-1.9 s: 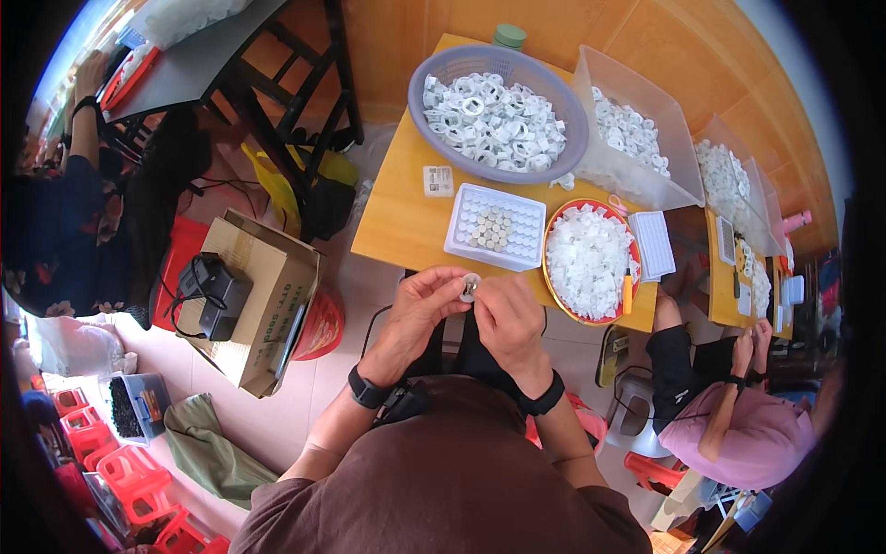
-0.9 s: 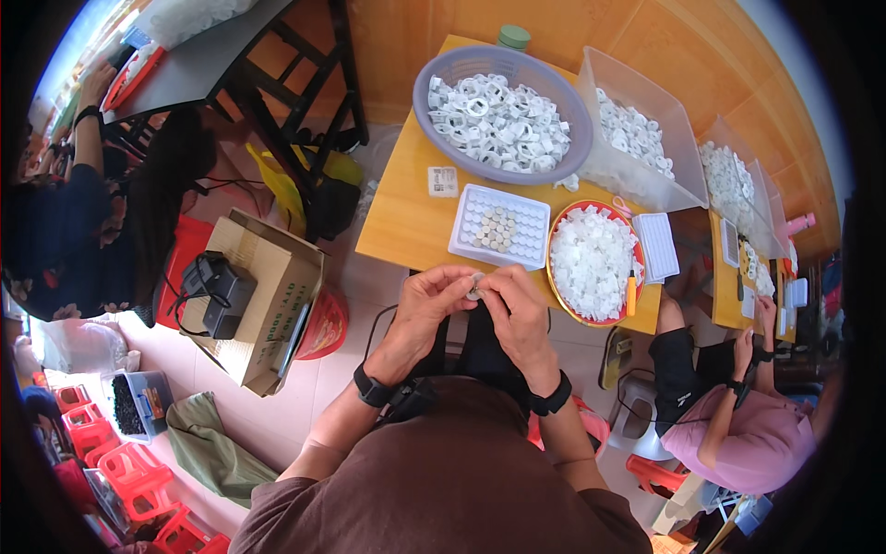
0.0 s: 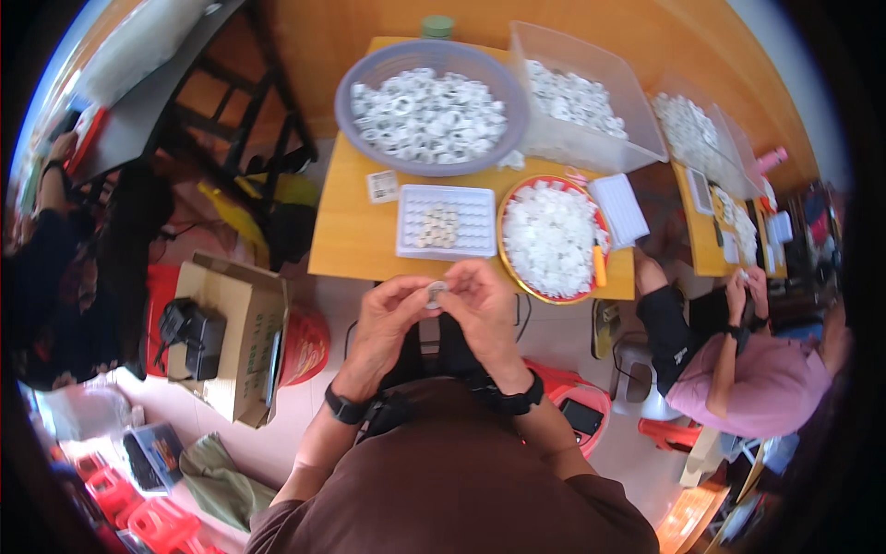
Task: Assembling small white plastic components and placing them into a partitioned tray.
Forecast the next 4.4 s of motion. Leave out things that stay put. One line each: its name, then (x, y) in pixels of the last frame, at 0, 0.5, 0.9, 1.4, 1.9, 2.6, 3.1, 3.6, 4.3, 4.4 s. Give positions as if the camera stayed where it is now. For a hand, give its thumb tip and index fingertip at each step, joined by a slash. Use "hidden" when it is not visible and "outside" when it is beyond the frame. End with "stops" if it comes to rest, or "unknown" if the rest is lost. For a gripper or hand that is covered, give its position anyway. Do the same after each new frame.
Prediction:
small white plastic cover: hidden hidden hidden (550, 266) (440, 299) (441, 301) (442, 302) (443, 305) (448, 301) (449, 295)
left hand: (425, 292)/(433, 282) (410, 287)/(420, 277) (408, 293)/(418, 283) (409, 294)/(421, 285) (421, 290)/(434, 281) (424, 291)/(437, 281) (427, 295)/(439, 283) (432, 295)/(443, 286) (436, 293)/(446, 283) (441, 295)/(447, 285)
right hand: (440, 290)/(449, 275) (564, 275)/(567, 268) (552, 285)/(561, 272) (550, 273)/(552, 262) (451, 302)/(446, 291) (453, 303)/(453, 293) (452, 302)/(453, 295) (455, 307)/(453, 300) (458, 302)/(457, 294) (457, 299)/(458, 286)

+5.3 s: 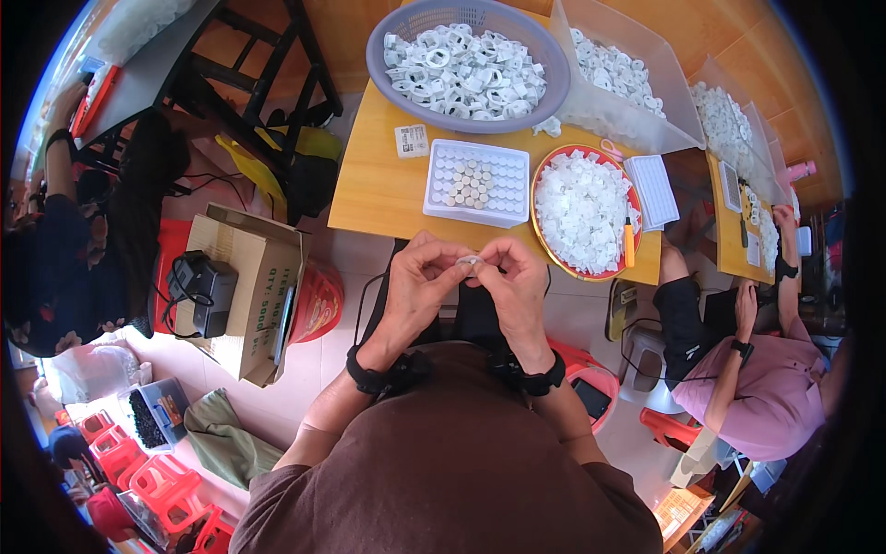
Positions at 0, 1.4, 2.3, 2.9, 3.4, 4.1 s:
round white plastic housing: (468, 260) (464, 258) (468, 261) (477, 257) (470, 253) (526, 187)
left hand: (471, 267)/(473, 255) (457, 256)/(459, 247) (461, 272)/(464, 248) (459, 272)/(468, 246) (459, 263)/(471, 243) (452, 250)/(457, 222)
right hand: (475, 262)/(481, 257) (474, 267)/(474, 253) (481, 269)/(481, 251) (483, 263)/(484, 250) (479, 265)/(484, 257) (542, 196)/(545, 186)

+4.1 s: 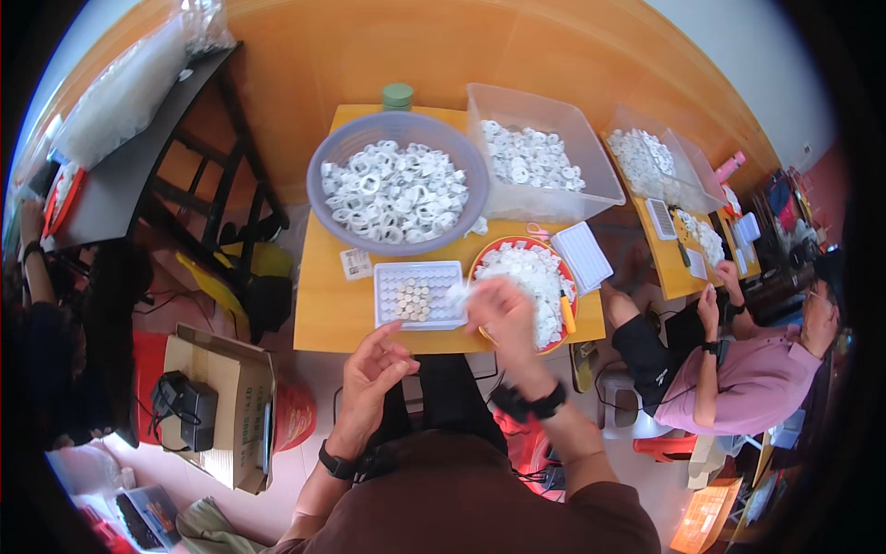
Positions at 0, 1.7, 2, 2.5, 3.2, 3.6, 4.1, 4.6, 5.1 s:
round white plastic housing: hidden (407, 360) (412, 361) (407, 371) (390, 371) (369, 379) (376, 373) (393, 362) (397, 365)
left hand: (404, 362)/(404, 336) (386, 355)/(408, 340) (390, 359)/(407, 345) (385, 359)/(401, 354) (370, 366)/(390, 355) (348, 375)/(367, 360) (357, 370)/(377, 356) (375, 358)/(393, 346) (388, 364)/(395, 349)
right hand: (473, 299)/(474, 290) (419, 378)/(424, 351) (410, 382)/(420, 342) (421, 380)/(412, 352) (496, 343)/(497, 332) (434, 299)/(433, 294) (433, 297)/(432, 292) (420, 356)/(418, 353) (413, 374)/(402, 366)

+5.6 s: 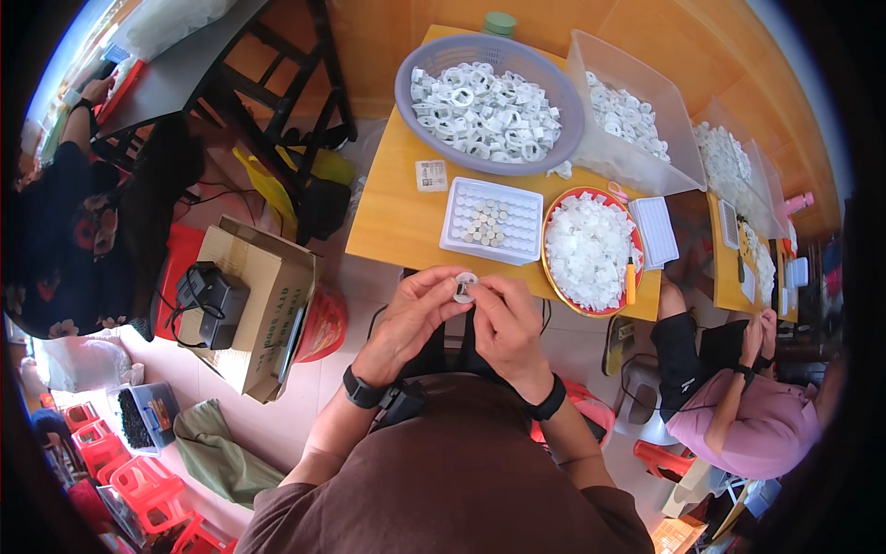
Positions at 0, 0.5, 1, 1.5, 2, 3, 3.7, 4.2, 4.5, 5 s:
round white plastic housing: (465, 287) (461, 292) (460, 292) (467, 287) (469, 286) (476, 294) (488, 292) (481, 294) (466, 295) (467, 301)
silver button cell battery: hidden hidden (495, 238) (477, 282) (469, 286) (476, 294) hidden hidden hidden hidden
left hand: (450, 281)/(466, 270) (446, 283)/(463, 276) (445, 285)/(463, 277) (452, 283)/(466, 270) (457, 284)/(467, 270) (468, 286)/(478, 280) (481, 286)/(493, 280) (470, 288)/(482, 282) (453, 287)/(467, 279) (455, 292)/(468, 285)
right hand: (484, 301)/(479, 287) (512, 249)/(515, 242) (503, 240)/(507, 233) (483, 286)/(484, 277) (483, 293)/(483, 281) (488, 297)/(489, 289) (497, 287)/(503, 282) (484, 294)/(494, 285) (582, 277)/(586, 271) (587, 281)/(595, 270)

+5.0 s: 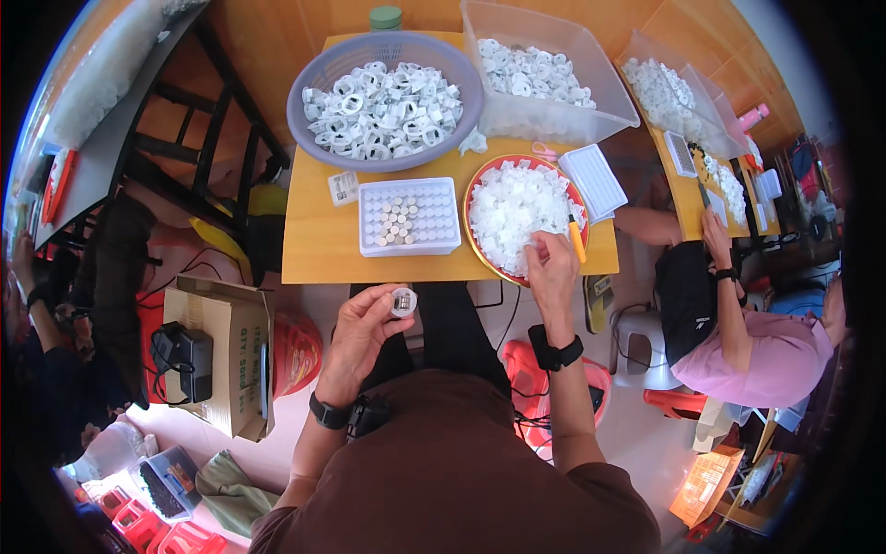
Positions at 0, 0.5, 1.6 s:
small white plastic cover: hidden (526, 237) (446, 264)
left hand: (386, 296)/(400, 286) (386, 294)/(401, 284) (368, 295)/(387, 283)
right hand: (530, 250)/(536, 236) (525, 244)/(525, 221) (455, 267)/(449, 260)

